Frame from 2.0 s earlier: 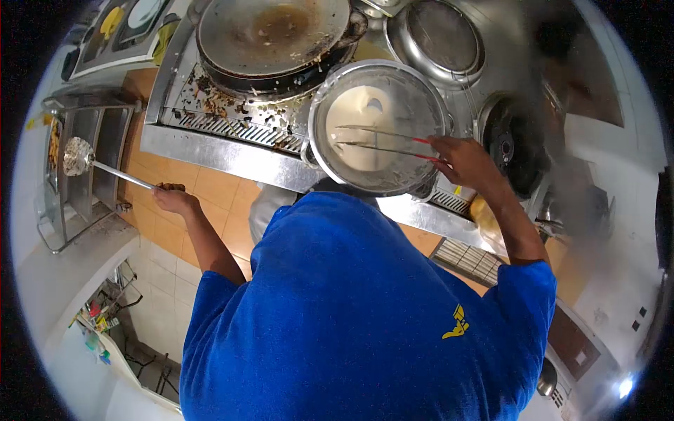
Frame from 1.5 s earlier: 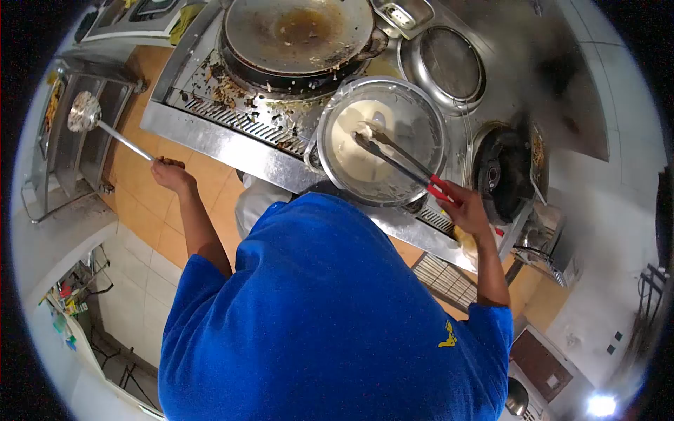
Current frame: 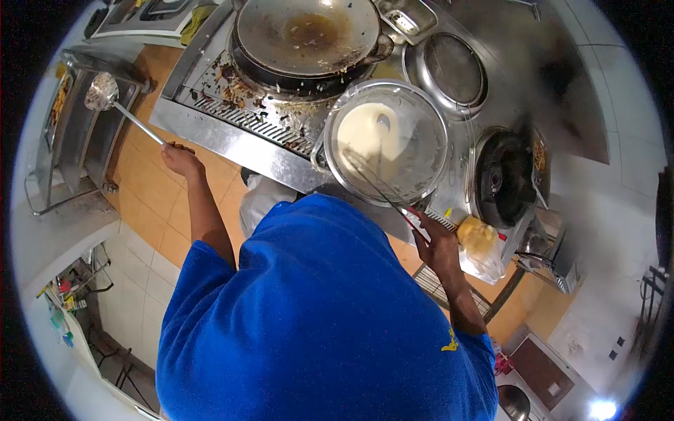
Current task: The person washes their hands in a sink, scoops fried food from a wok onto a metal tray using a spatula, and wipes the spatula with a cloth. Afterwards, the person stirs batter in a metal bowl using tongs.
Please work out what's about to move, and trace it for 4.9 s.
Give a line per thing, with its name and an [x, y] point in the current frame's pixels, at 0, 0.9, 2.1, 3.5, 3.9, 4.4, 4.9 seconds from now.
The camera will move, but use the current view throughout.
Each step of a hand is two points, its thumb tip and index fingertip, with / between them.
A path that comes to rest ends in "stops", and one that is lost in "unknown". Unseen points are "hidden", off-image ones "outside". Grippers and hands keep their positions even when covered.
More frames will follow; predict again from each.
metal tongs with red handles: [390, 194] [404, 43] [419, 180] [416, 122] [391, 27] [409, 178] [395, 181]
long-handled metal skimmer: [128, 115] [132, 117] [130, 130] [124, 141] [116, 164] [129, 127] [125, 133]
battered food piece: [351, 156] [310, 22] stops
battered food piece: hidden hidden hidden [367, 70] [334, 47] [298, 26] [298, 26]
left hand: [164, 144]/[175, 145] [168, 144]/[177, 145] [167, 158]/[175, 161] [160, 169]/[169, 170] [155, 185]/[164, 184] [160, 163]/[168, 167] [158, 168]/[167, 170]
right hand: [417, 232]/[419, 212] [439, 84]/[444, 56] [447, 216]/[452, 197] [443, 164]/[446, 140] [417, 73]/[430, 47] [430, 220]/[441, 197] [419, 216]/[424, 199]

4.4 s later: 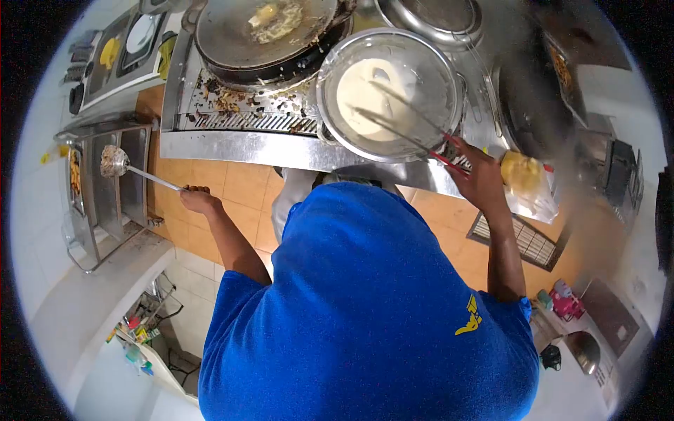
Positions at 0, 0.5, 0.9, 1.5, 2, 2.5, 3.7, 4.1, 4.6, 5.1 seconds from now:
metal tongs with red handles: [415, 126] [404, 134] [413, 123] [406, 119] [398, 153] [388, 88] [308, 4] [359, 30] [418, 130] [429, 101]
long-handled metal skimmer: [140, 173] [139, 179] [142, 195] [143, 191] [148, 199] [139, 200] [138, 200] [140, 168] [150, 112] [145, 123]
battered food piece: hidden hidden hidden hidden [335, 138] [307, 70] [241, 17] hidden hidden hidden
left hand: [180, 190]/[188, 190] [179, 195]/[188, 194] [184, 206]/[191, 204] [184, 204]/[192, 202] [188, 208]/[194, 205] [182, 211]/[190, 207] [179, 211]/[187, 208] [181, 190]/[190, 189] [179, 149]/[189, 152] [177, 151]/[188, 151]
right hand: [451, 166]/[456, 138] [441, 165]/[442, 145] [453, 159]/[454, 137] [449, 146]/[448, 124] [443, 179]/[441, 158] [445, 122]/[439, 96] [366, 28]/outside [414, 71]/[418, 34] [460, 165]/[463, 140] [467, 141]/[471, 111]

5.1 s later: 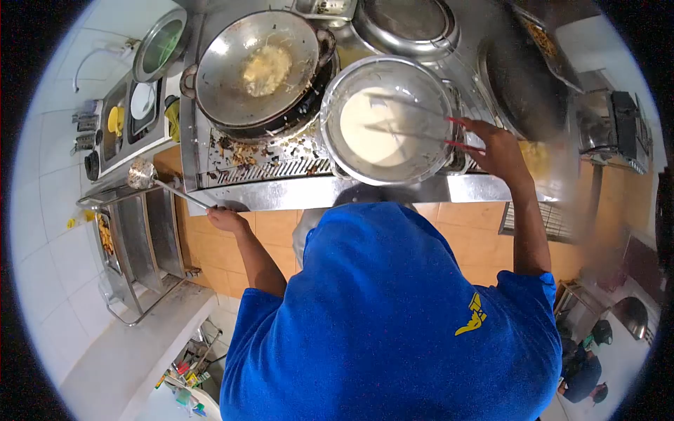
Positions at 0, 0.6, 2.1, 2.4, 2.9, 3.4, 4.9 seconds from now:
metal tongs with red handles: [423, 122] [414, 137] [422, 123] [419, 129] [412, 139] [410, 143] [402, 145]
right hand: [467, 151]/[463, 121] [457, 154]/[453, 136] [465, 154]/[461, 144] [468, 153]/[463, 160] [456, 161]/[453, 136] [454, 161]/[450, 140] [444, 169]/[444, 149]

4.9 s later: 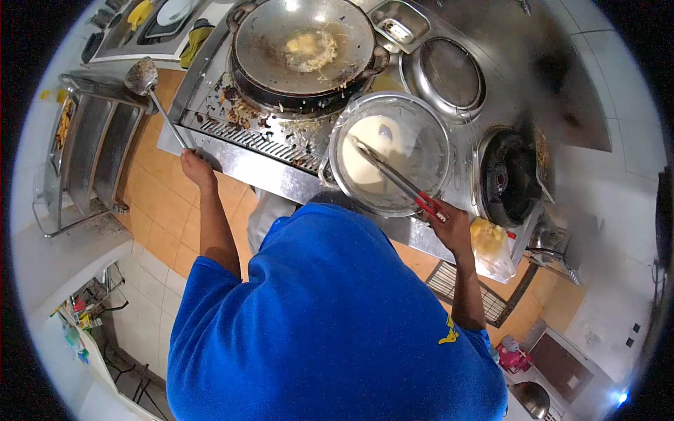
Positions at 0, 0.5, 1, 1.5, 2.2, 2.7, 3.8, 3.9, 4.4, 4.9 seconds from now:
metal tongs with red handles: [399, 180] [373, 98] [418, 96] [405, 178] [417, 185] [424, 180] [419, 201] [429, 192] [438, 237] [443, 250]
long-handled metal skimmer: [162, 111] [159, 114] [162, 111] [165, 108] [164, 112] [161, 113] [170, 104] [170, 104] [170, 108] [154, 93]
battered food piece: [356, 142] [321, 66] hidden hidden hidden hidden hidden hidden hidden hidden
left hand: [185, 150]/[196, 151] [184, 151]/[194, 153] [183, 150]/[194, 153] [186, 148]/[196, 151] [186, 148]/[194, 150] [185, 150]/[195, 151] [187, 148]/[197, 152] [187, 148]/[197, 152] [195, 142]/[191, 145] [172, 143]/[181, 154]
right hand: [426, 215]/[432, 199] [421, 134]/[424, 112] [450, 148]/[462, 123] [428, 212]/[436, 194] [445, 222]/[451, 203] [445, 214]/[451, 197] [437, 224]/[441, 205] [440, 220]/[446, 203] [431, 278]/[454, 264] [427, 284]/[448, 274]

